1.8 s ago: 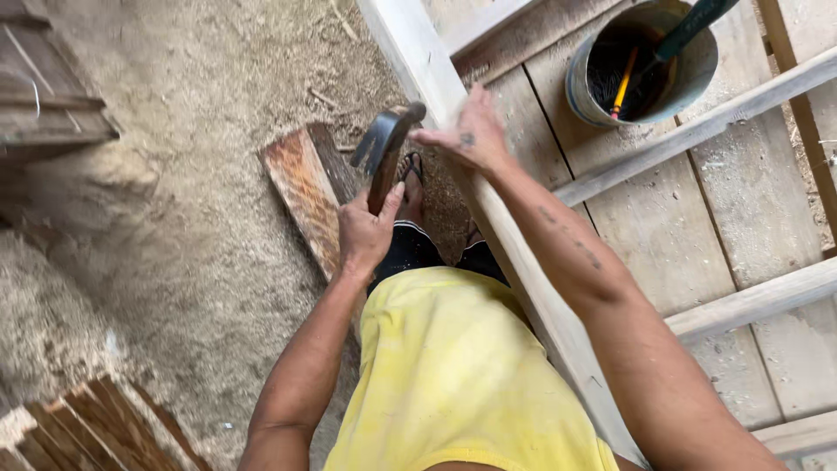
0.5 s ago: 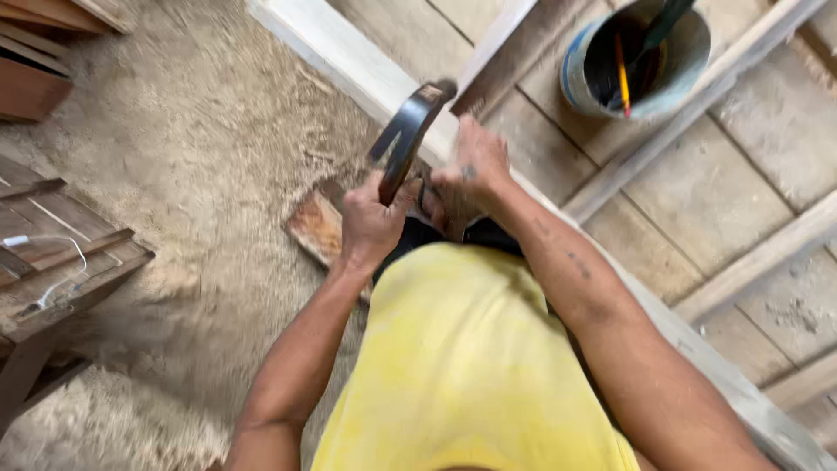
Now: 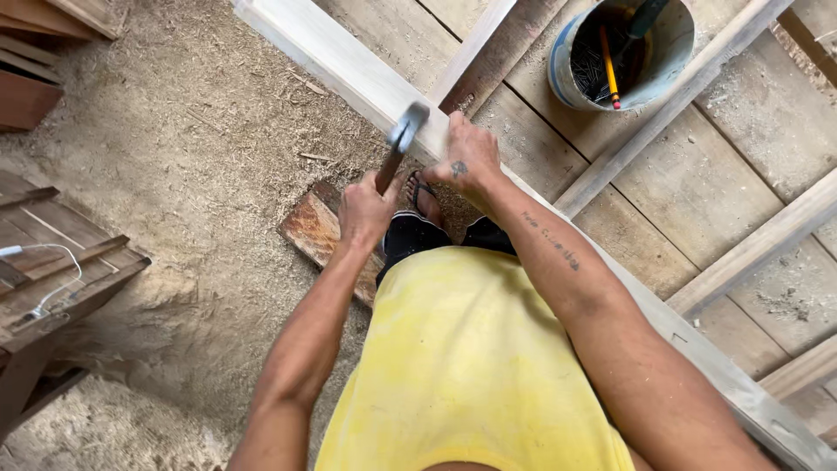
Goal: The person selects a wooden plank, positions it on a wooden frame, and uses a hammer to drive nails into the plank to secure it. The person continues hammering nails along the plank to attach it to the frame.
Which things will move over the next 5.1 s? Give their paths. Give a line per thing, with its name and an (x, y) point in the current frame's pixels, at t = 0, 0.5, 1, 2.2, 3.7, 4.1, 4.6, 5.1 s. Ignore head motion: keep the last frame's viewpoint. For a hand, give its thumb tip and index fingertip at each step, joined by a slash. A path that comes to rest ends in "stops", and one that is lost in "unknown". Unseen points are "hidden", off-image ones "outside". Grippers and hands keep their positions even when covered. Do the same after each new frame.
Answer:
claw hammer with wooden handle: (400, 141) (478, 240) (573, 284) (631, 410) outside outside (782, 448) outside
left hand: (402, 188)/(388, 200) (477, 251)/(458, 253) (576, 319)/(566, 334) (660, 408)/(652, 401) outside outside outside outside
right hand: (428, 177)/(454, 142) (615, 214)/(640, 188) (686, 388)/(753, 351) (650, 365)/(706, 342) (734, 433)/(790, 413) (728, 431)/(790, 413) (734, 438)/(788, 416) (740, 440)/(794, 418)

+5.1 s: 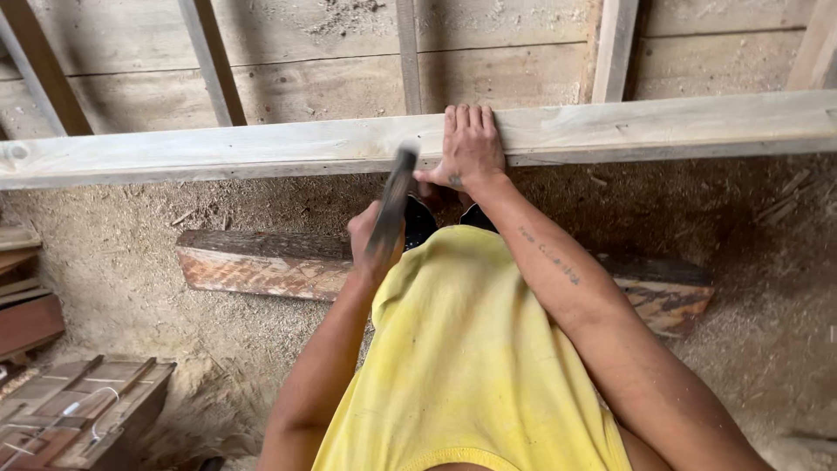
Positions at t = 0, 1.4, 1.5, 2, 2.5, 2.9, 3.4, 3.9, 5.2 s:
claw hammer with wooden handle: (394, 203) (603, 145) (606, 141) (593, 169) (635, 122) outside outside (736, 90) (802, 94)
left hand: (404, 205)/(400, 204) (587, 205)/(574, 201) (594, 192)/(586, 196) (572, 213)/(564, 205) (631, 155)/(609, 161) outside (825, 81)/(811, 62) (795, 99)/(752, 84) (767, 102)/(744, 75)
right hand: (415, 178)/(459, 105) (605, 165)/(665, 89) (605, 164)/(661, 90) (609, 171)/(665, 88) (636, 164)/(697, 84) (670, 169)/(687, 103) (674, 165)/(713, 98) (671, 166)/(714, 85) (673, 174)/(679, 141)

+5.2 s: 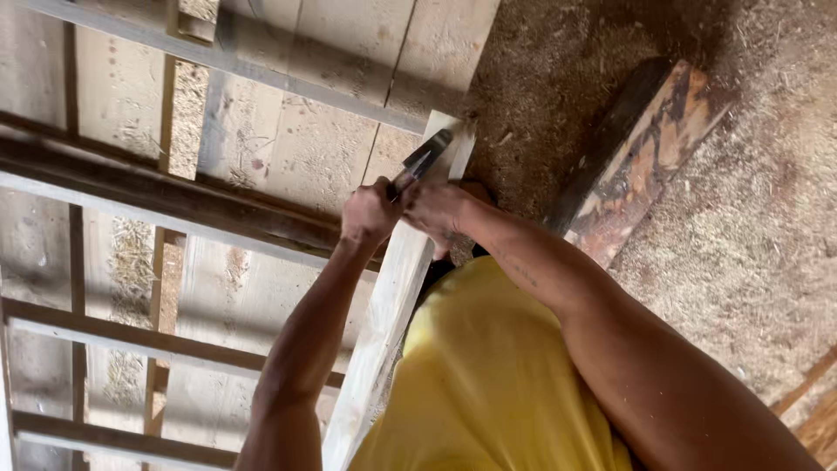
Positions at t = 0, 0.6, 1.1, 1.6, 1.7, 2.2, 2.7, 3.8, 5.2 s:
claw hammer with wooden handle: (418, 164) (424, 181) (420, 206) (425, 190) (415, 160) (396, 163) (362, 342) (393, 264) (396, 188)
left hand: (410, 201)/(388, 205) (417, 204)/(394, 209) (415, 189)/(393, 187) (418, 203)/(402, 193) (397, 192)/(384, 199) (398, 194)/(376, 204) (390, 335)/(377, 336) (414, 259)/(419, 261) (418, 185)/(431, 192)
right hand: (442, 270)/(429, 233) (446, 267)/(422, 233) (436, 266)/(402, 235) (436, 266)/(407, 222) (444, 262)/(428, 220) (446, 269)/(393, 214) (444, 261)/(397, 205) (367, 89)/(396, 139) (328, 71)/(352, 115)

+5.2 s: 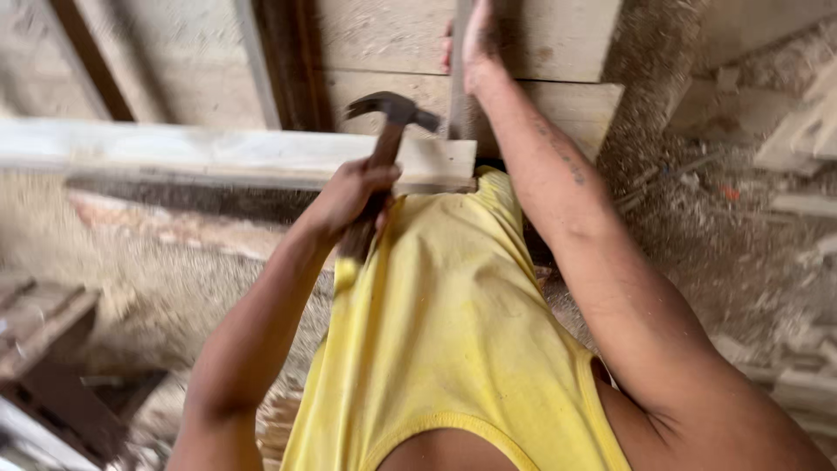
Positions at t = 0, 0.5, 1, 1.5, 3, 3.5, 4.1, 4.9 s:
claw hammer with wooden handle: (383, 150) (388, 251) (406, 160) (384, 255) (254, 310) (152, 304) outside outside
left hand: (395, 178)/(393, 188) (394, 202)/(384, 199) (393, 192)/(361, 179) (396, 215)/(381, 197) (267, 312)/(278, 323) (150, 297)/(168, 303) outside/(8, 292) outside
right hand: outside/(446, 33) outside/(443, 43) outside/(442, 29) (479, 8)/(442, 44) (148, 68)/(147, 71) outside outside outside

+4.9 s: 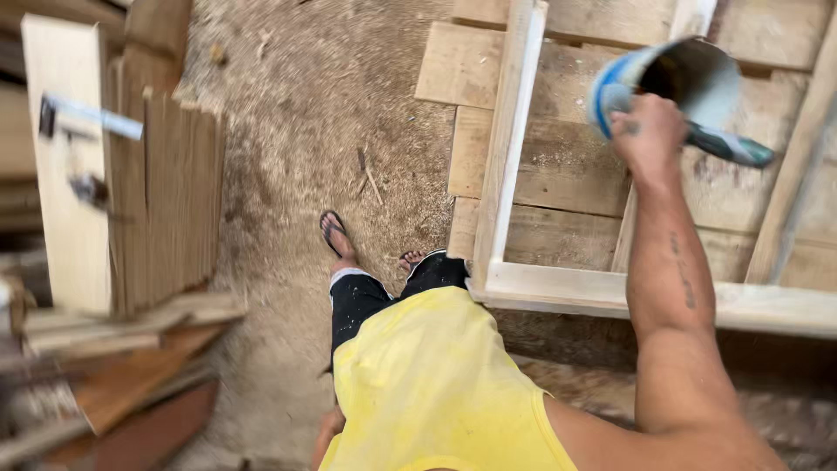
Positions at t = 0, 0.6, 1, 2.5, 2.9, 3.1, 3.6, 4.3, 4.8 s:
claw hammer with wooden handle: (376, 296) (103, 80) outside outside outside outside outside outside outside
blue and white bucket of nails and tools: (664, 94) (591, 58) (595, 81) outside outside outside stops
long pale wooden plank: hidden hidden (648, 82) (648, 82) (648, 82) (648, 82) outside outside outside
left hand: (349, 371)/(349, 392) (140, 97)/(128, 112) outside outside outside outside outside outside outside
right hand: (619, 124)/(630, 127) (581, 52)/(593, 64) (574, 80)/(579, 95) outside outside outside outside outside outside

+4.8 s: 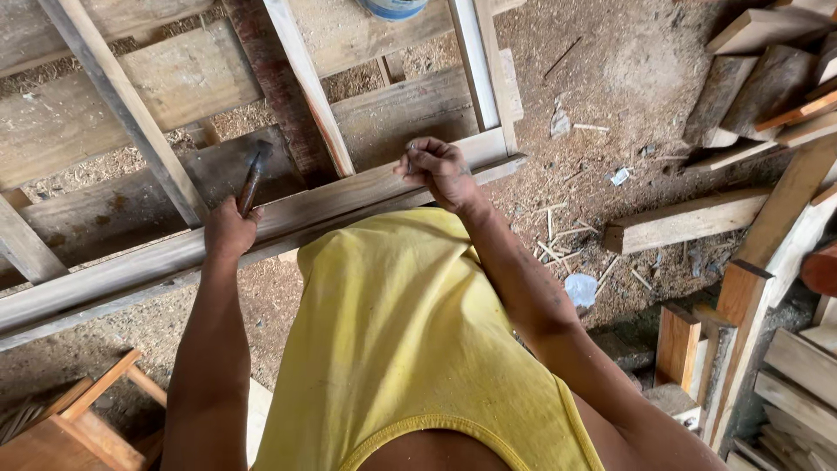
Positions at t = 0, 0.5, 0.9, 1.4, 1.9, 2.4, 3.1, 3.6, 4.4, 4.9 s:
claw hammer with wooden handle: (252, 179) (255, 177) (265, 174) (292, 165) (455, 179) (488, 181) (373, 228) (276, 274) (301, 245) (320, 231)
long pale wooden plank: (203, 245) (204, 245) (220, 236) (225, 226) stops
small metal nail: (412, 152) (435, 146) (476, 139) (523, 132) (488, 131) (493, 135) hidden hidden hidden hidden
small metal nail: hidden hidden hidden hidden hidden hidden hidden (377, 191) (343, 180) (348, 180)
left hand: (262, 208)/(242, 212) (265, 210)/(246, 213) (270, 210)/(252, 209) (312, 203)/(301, 207) (469, 212)/(451, 217) (495, 206)/(474, 212) (399, 253)/(392, 257) (299, 296)/(299, 300) (325, 274)/(320, 271) (335, 266)/(320, 256)
right hand: (417, 150)/(411, 150) (429, 153)/(424, 146) (435, 165)/(431, 164) (530, 125)/(528, 120) (504, 131)/(494, 138) (497, 133)/(489, 142) (513, 133)/(498, 119) (372, 179)/(366, 170) (350, 179)/(343, 182) (351, 180)/(341, 182)

